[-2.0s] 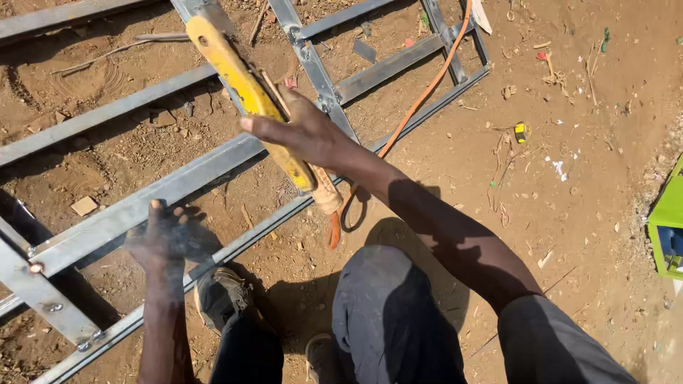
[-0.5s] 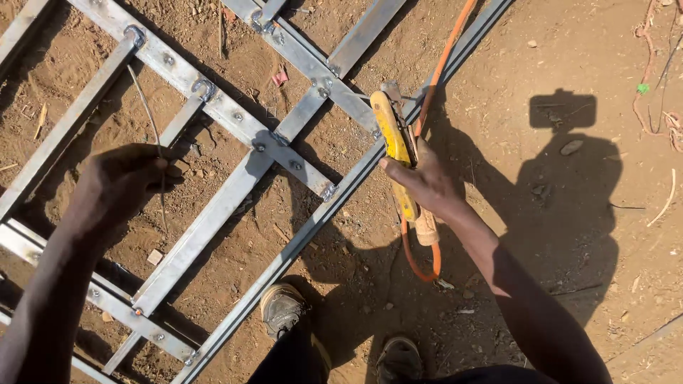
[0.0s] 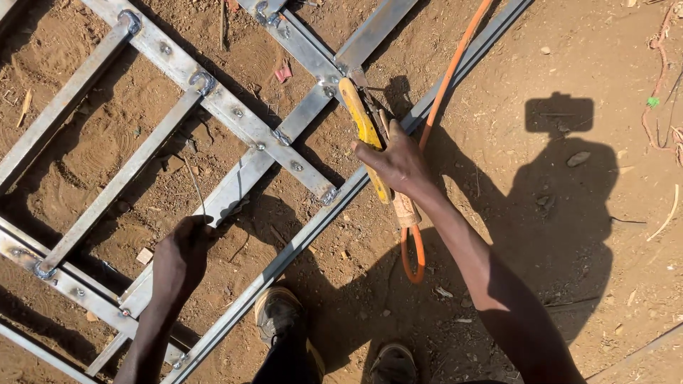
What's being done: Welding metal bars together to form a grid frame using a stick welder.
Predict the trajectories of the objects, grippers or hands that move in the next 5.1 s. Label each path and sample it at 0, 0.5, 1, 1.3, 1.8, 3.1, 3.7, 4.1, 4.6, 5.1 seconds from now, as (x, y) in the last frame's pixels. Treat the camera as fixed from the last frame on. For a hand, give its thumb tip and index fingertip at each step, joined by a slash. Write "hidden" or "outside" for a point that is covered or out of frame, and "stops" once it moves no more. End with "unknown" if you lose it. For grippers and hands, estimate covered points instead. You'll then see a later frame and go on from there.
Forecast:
thin bent welding rod: (203, 208) (211, 198) (214, 196) (214, 195) (212, 195) (214, 194) (211, 188) stops
left hand: (212, 232)/(209, 220) (219, 214)/(223, 207) (223, 213)/(226, 205) (223, 207)/(226, 200) (218, 211)/(222, 205) (221, 206)/(225, 203) (221, 203)/(223, 197) (224, 204)/(225, 199) stops
right hand: (354, 142)/(394, 123) (357, 143)/(396, 125) (353, 141)/(392, 121) (355, 147)/(396, 126) (354, 144)/(394, 128) (355, 149)/(394, 134) (355, 151)/(398, 134) (356, 151)/(389, 139) (348, 145)/(381, 136) (349, 148)/(384, 139)

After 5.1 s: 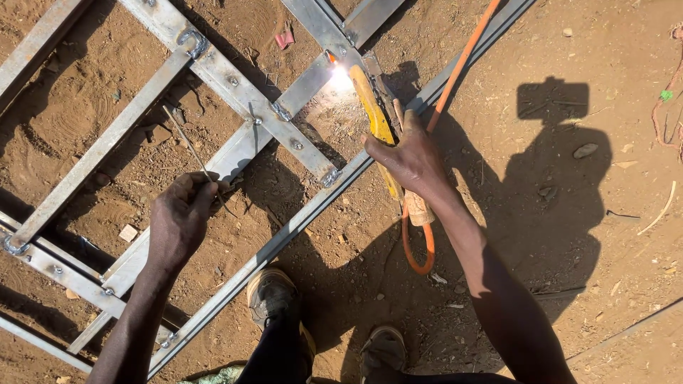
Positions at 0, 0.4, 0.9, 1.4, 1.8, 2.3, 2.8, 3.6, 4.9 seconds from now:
yellow electrode holder with orange cable: (381, 128) (392, 127) (476, 170) (495, 147) (422, 110) (396, 94) (392, 98) (389, 98) (384, 92)
thin bent welding rod: (201, 165) (195, 161) outside outside outside outside outside outside outside
left hand: (216, 184)/(221, 179) (211, 179)/(212, 171) outside outside outside outside outside outside outside
right hand: (358, 128)/(393, 120) (377, 135)/(414, 110) (451, 183)/(500, 135) (473, 159)/(528, 131) (416, 100)/(443, 105) (391, 84)/(417, 85) (384, 90)/(415, 88) (375, 91)/(410, 85) (372, 84)/(402, 75)

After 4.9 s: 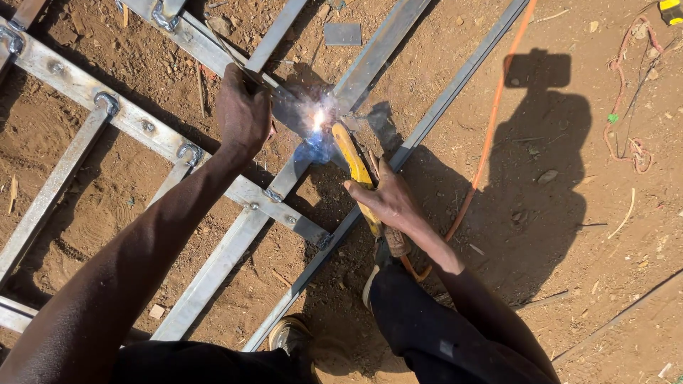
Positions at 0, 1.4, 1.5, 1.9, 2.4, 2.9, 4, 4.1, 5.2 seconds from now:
thin bent welding rod: (248, 70) (254, 76) (254, 76) (253, 75) (258, 76) (257, 77) (256, 77) (257, 77) (275, 86)
left hand: (261, 95)/(252, 89) (267, 99)/(260, 91) (274, 88)/(263, 88) (268, 99)/(262, 93) (273, 98)/(264, 96) (266, 97)/(261, 99) (269, 98)/(261, 97) (274, 98)/(267, 97) (282, 102)/(287, 97)
right hand: (349, 183)/(375, 152) (349, 188)/(373, 160) (349, 188)/(377, 158) (354, 188)/(387, 161) (354, 188)/(385, 158) (350, 188)/(380, 159) (352, 186)/(380, 154) (351, 186)/(376, 153) (360, 192)/(388, 163)

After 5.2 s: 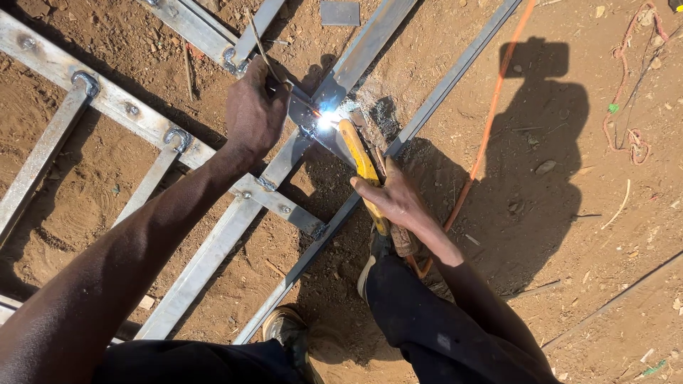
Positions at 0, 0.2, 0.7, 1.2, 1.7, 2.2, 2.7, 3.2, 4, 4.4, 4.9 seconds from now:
yellow electrode holder with orange cable: (368, 173) (368, 173) (367, 173) (365, 169) (365, 167) (361, 166) (355, 162) stops
thin bent welding rod: (271, 69) (269, 70) (264, 67) (260, 66) (259, 66) (252, 63) (238, 57) (233, 57) (228, 64) (231, 69) (243, 65)
left hand: (278, 87)/(283, 81) (281, 88)/(279, 83) (277, 89)/(277, 88) (277, 91)/(269, 88) (273, 85)/(267, 82) (262, 84)/(258, 83) (247, 72)/(237, 74) (245, 74)/(236, 74) (247, 84)/(239, 82) (253, 89)/(253, 93) (264, 88)/(260, 94)
right hand: (359, 182)/(387, 153) (356, 179)/(380, 150) (353, 182)/(373, 159) (354, 178)/(384, 149) (356, 176)/(385, 146) (350, 173)/(382, 148) (342, 169)/(378, 144) (335, 165)/(376, 139) (342, 166)/(378, 138) stops

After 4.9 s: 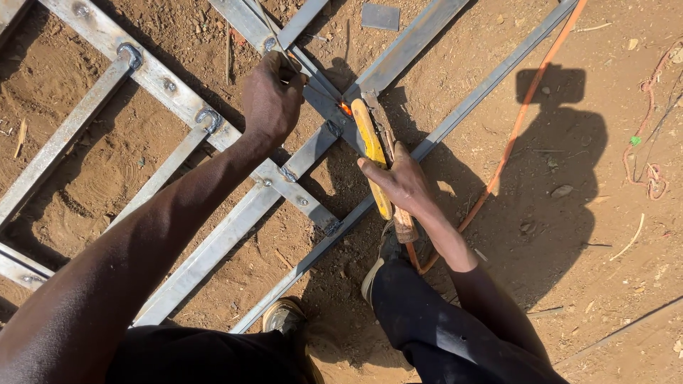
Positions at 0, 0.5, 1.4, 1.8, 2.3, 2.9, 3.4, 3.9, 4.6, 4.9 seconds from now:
yellow electrode holder with orange cable: (377, 156) (376, 156) (375, 156) (379, 153) (375, 156) (584, 293) outside outside (368, 327) (350, 236)
thin bent welding rod: (284, 52) (277, 56) (277, 56) (280, 56) (278, 55) (307, 207) outside outside outside (118, 307)
left hand: (300, 77)/(297, 82) (297, 80)/(296, 81) (299, 78)/(297, 84) (294, 72)/(295, 83) (298, 78)/(300, 83) (295, 211)/(308, 207) outside outside outside (136, 323)/(138, 322)
right hand: (366, 162)/(398, 142) (366, 162)/(399, 141) (364, 164)/(398, 144) (367, 158)/(400, 140) (363, 159)/(397, 141) (554, 338)/(603, 290) outside outside (330, 371)/(374, 306) (332, 237)/(350, 237)

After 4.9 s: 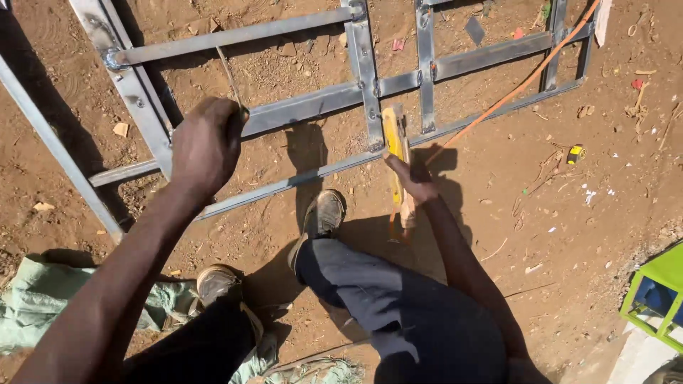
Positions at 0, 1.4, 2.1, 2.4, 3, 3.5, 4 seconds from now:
yellow electrode holder with orange cable: (398, 158) (377, 136) (379, 138) stops
thin bent welding rod: (235, 94) (211, 15) (194, 17) stops
left hand: (244, 120)/(240, 121) (217, 24)/(207, 40) (197, 10)/(189, 40) (201, 11)/(194, 40) (202, 11)/(189, 40) (205, 15)/(197, 43) (201, 10)/(195, 36)
right hand: (391, 149)/(388, 161) (363, 136)/(390, 141) (368, 136)/(400, 132) (366, 137)/(399, 132) (371, 141)/(385, 145) (370, 140)/(380, 170) (372, 141)/(382, 170)

